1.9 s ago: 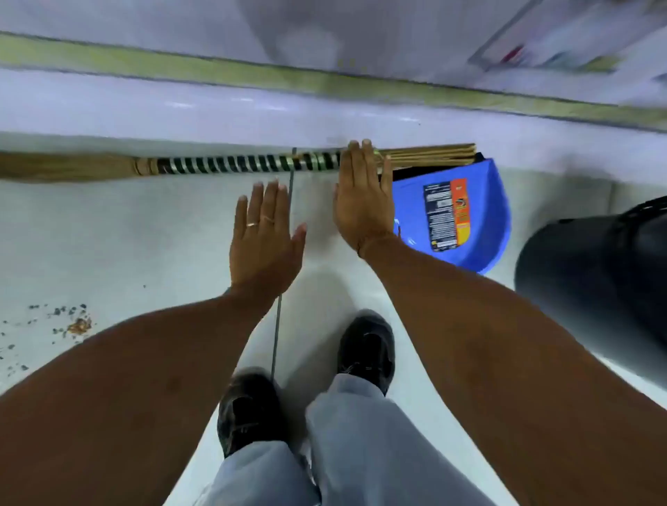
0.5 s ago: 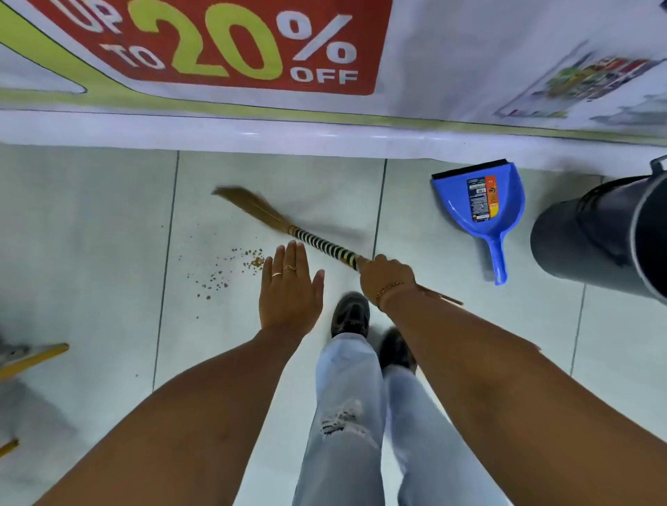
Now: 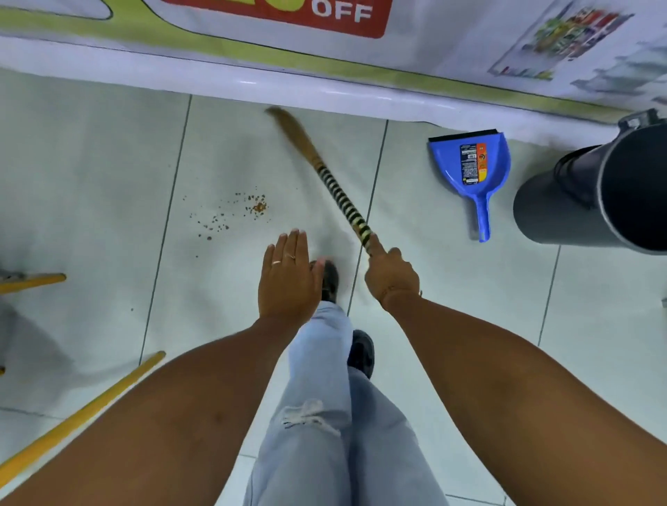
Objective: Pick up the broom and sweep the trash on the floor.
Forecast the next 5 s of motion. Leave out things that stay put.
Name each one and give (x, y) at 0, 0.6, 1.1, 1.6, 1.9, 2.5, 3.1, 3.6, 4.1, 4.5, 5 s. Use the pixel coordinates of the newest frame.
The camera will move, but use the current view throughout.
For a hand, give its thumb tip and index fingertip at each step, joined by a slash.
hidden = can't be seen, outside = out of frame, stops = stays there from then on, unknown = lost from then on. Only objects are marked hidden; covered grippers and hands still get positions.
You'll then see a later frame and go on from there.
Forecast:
straw broom with striped handle: (346, 207) (264, 287) (227, 286) (222, 329) (196, 311) (216, 218) (251, 210) (236, 109) (243, 158) (268, 194) (187, 305)
left hand: (316, 264)/(295, 243) (194, 314)/(181, 293) (119, 324)/(110, 297) (115, 340)/(107, 312) (95, 345)/(88, 317) (74, 312)/(59, 288) (174, 194)/(154, 182) (158, 193)/(135, 183) (152, 190)/(129, 179) (175, 209)/(159, 197) (83, 304)/(79, 280)
right hand: (375, 264)/(374, 237) (257, 327)/(267, 311) (214, 341)/(234, 314) (197, 364)/(211, 362) (170, 346)/(185, 342) (195, 260)/(217, 241) (267, 227)/(269, 223) (262, 141)/(256, 117) (279, 164)/(268, 149) (314, 201)/(297, 185) (232, 345)/(208, 321)

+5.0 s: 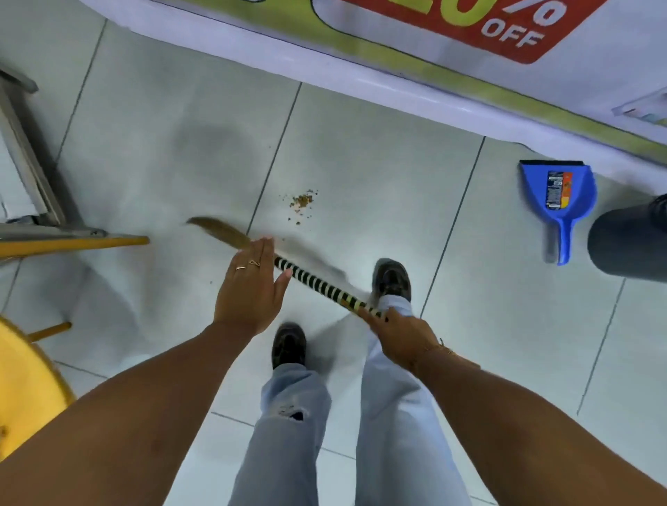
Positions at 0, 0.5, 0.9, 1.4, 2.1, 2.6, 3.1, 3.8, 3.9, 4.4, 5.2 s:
straw broom with striped handle: (323, 288) (341, 311) (330, 287) (238, 254) (261, 295) (277, 341) (324, 306) (340, 336) (314, 338) (283, 312) (500, 268)
left hand: (283, 273)/(261, 250) (258, 320)/(241, 291) (251, 317)/(233, 289) (203, 288)/(183, 263) (185, 312)/(163, 294) (248, 342)/(227, 323) (267, 328)/(246, 304) (268, 344)/(245, 318) (257, 343)/(234, 316) (228, 326)/(206, 300) (467, 271)/(442, 236)
right hand: (382, 332)/(355, 306) (377, 353)/(361, 330) (369, 347)/(357, 313) (246, 282)/(253, 281) (285, 350)/(284, 322) (311, 379)/(303, 356) (341, 345)/(339, 324) (335, 382)/(341, 358) (311, 382)/(317, 364) (279, 346)/(287, 330) (490, 300)/(465, 316)

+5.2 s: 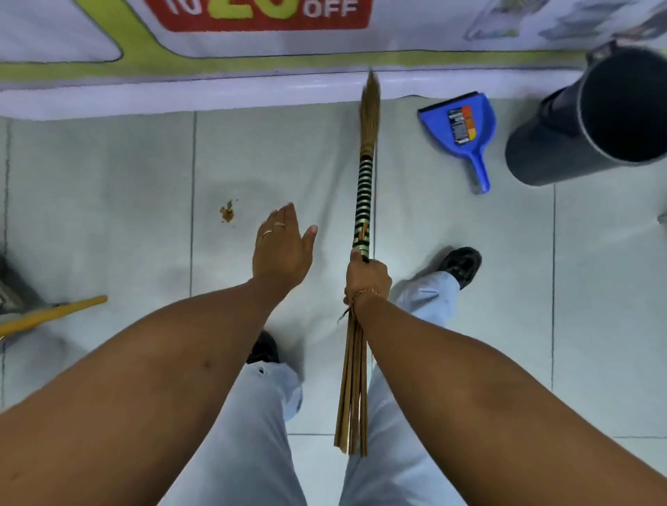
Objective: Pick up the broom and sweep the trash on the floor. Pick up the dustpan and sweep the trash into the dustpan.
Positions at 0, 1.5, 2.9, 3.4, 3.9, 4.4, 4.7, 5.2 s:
straw broom with striped handle: (363, 214) (512, 171) (278, 258) (303, 254) (311, 255) (308, 272) (298, 243) (380, 181)
blue plastic dustpan: (462, 130) (478, 134) (216, 278) (202, 255) (200, 252) (192, 257) (194, 232) (291, 157)
pile of brown crumbs: (227, 213) (227, 213) (227, 213) (227, 213) (211, 242) (200, 251) (204, 228) (289, 156)
left hand: (318, 226)/(293, 204) (471, 168)/(454, 167) (205, 326)/(195, 317) (180, 292)/(168, 276) (177, 290)/(165, 272) (171, 301)/(164, 289) (189, 286)/(178, 277) (283, 222)/(266, 210)
right hand: (360, 244)/(354, 266) (509, 209)/(517, 210) (281, 279)/(290, 277) (315, 277)/(319, 268) (323, 282)/(326, 270) (323, 297)/(323, 280) (306, 280)/(313, 255) (390, 217)/(402, 192)

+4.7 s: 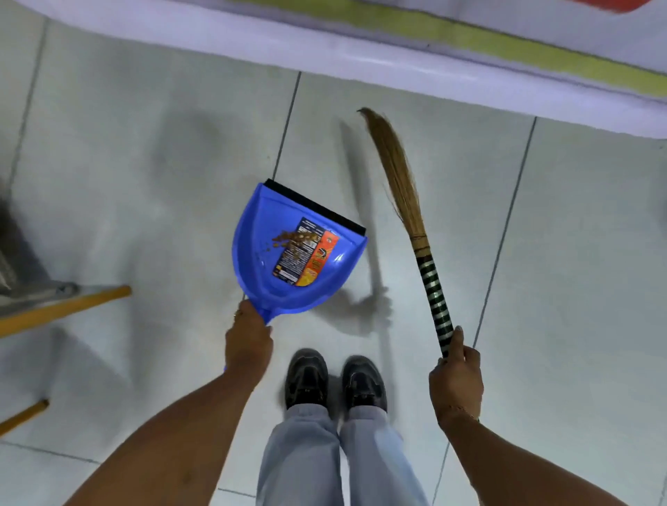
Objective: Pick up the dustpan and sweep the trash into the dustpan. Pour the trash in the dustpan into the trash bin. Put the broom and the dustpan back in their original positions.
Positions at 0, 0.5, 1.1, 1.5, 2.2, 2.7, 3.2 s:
straw broom with striped handle: (437, 303) (655, 266) outside outside outside outside (584, 103)
blue plastic dustpan: (293, 252) (515, 195) outside outside outside outside (581, 196)
pile of brown crumbs: (293, 240) (469, 180) outside outside hidden hidden hidden
left hand: (268, 329)/(253, 310) (485, 298)/(459, 269) outside outside outside outside (515, 210)/(524, 194)
right hand: (446, 364)/(458, 326) outside outside outside outside outside (625, 122)/(605, 104)

